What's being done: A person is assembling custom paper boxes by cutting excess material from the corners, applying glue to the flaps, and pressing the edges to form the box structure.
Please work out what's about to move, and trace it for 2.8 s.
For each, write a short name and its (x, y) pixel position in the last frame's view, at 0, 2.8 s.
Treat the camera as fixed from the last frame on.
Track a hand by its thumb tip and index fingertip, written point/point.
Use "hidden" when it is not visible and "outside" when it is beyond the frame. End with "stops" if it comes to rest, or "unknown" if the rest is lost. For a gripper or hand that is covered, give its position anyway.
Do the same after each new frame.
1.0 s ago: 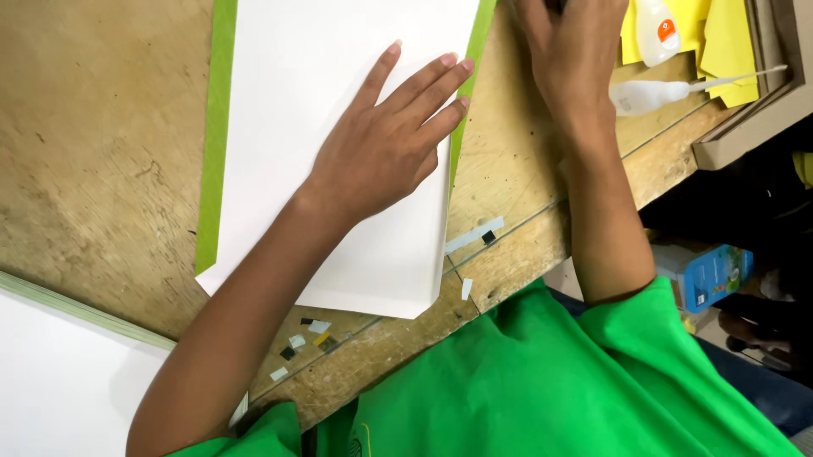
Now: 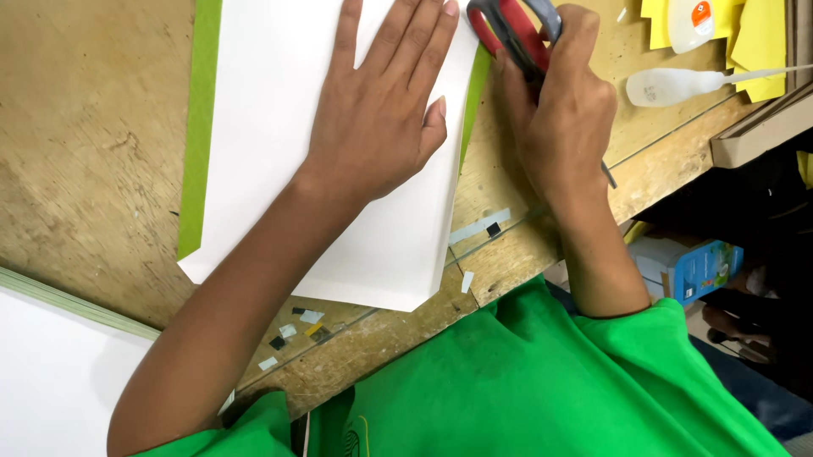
scissors with grey and red handles: (540, 70) (572, 143)
right hand: (506, 49)/(551, 21) (534, 110)/(601, 63)

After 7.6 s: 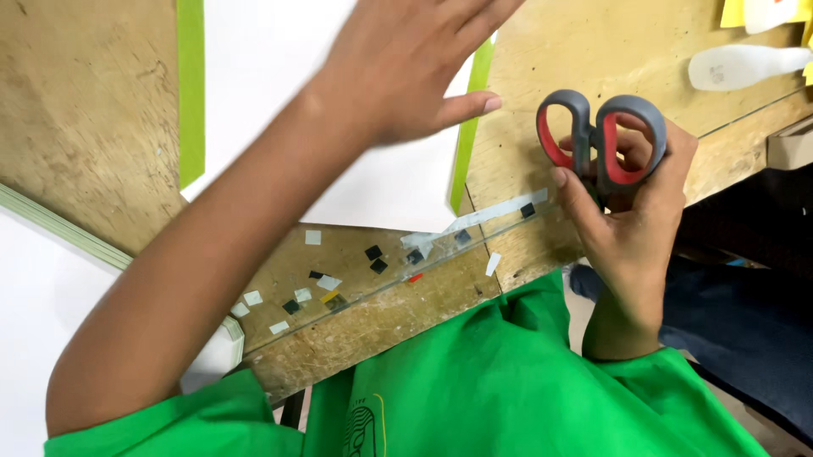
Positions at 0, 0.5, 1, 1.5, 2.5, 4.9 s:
white paper box blank with green edges: (333, 57) (342, 34) (331, 60) (330, 70) (331, 86) (343, 103)
scissors with grey and red handles: (597, 178) (567, 164) (473, 183) (473, 178) (474, 190) (456, 207)
left hand: (506, 107)/outside (444, 190)/(472, 49) (435, 162)/(444, 29) (441, 164)/(449, 34) (430, 188)/(451, 38) (403, 195)/(417, 81)
right hand: (558, 164)/(632, 120) (524, 154)/(622, 49) (459, 181)/(468, 116) (460, 171)/(477, 111) (458, 188)/(479, 128) (445, 203)/(468, 148)

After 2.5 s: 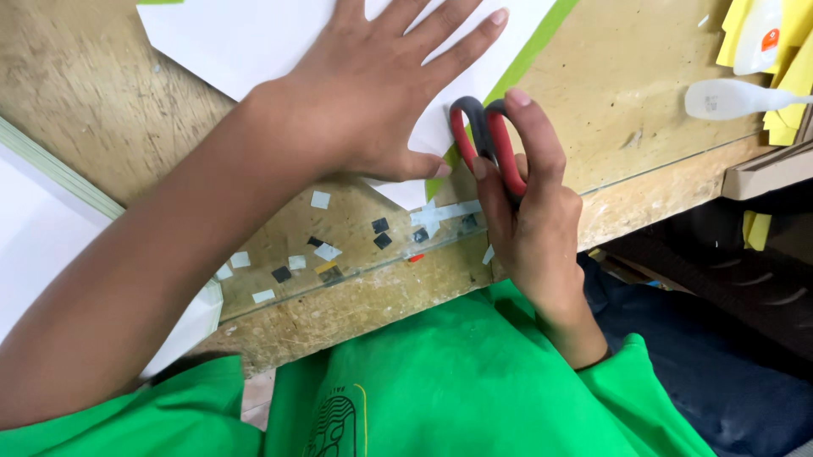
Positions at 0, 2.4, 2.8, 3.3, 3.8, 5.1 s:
white paper box blank with green edges: (362, 36) (371, 58) (366, 60) (365, 67) (345, 41) outside
scissors with grey and red handles: (502, 171) (453, 192) (452, 222) (435, 210) (557, 192) outside
left hand: (444, 167)/(500, 11) (419, 169)/(453, 51) (388, 173)/(453, 40) (388, 167)/(430, 60) (379, 176)/(457, 3) (457, 109)/(515, 27)
right hand: (482, 168)/(524, 106) (462, 183)/(505, 126) (455, 223)/(489, 170) (441, 210)/(463, 157) (574, 165)/(629, 158) (617, 9)/outside

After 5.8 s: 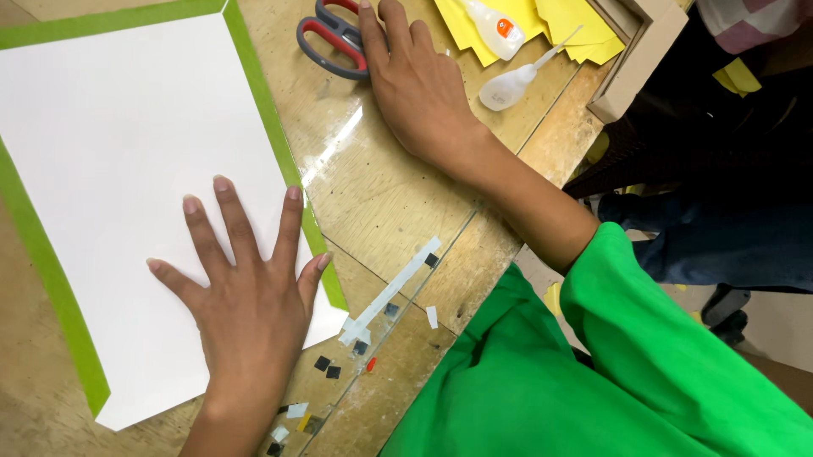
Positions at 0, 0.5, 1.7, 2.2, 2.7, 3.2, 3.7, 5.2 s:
white paper box blank with green edges: (146, 190) (158, 183) (140, 203) (148, 181) (166, 229) (197, 289) (185, 295) (187, 296)
scissors with grey and red handles: (368, 57) (380, 94) stops
translucent glue bottle with long nozzle: (508, 88) (508, 88) (508, 88) (508, 88) (506, 86) (502, 172) (471, 182) (437, 186)
left hand: (326, 259)/(295, 186) (328, 258)/(296, 184) (302, 270)/(267, 194) (334, 294)/(338, 189) (375, 210)/(314, 127) (300, 171)/(326, 169) (287, 167)/(301, 194) (285, 176)/(299, 196)
right hand: (387, 59)/(368, 7) (383, 85)/(365, 20) (414, 104)/(382, 59) (522, 117)/(586, 68) (490, 93)/(501, 76) (495, 179)/(500, 154) (447, 169)/(450, 162) (412, 179)/(421, 168)

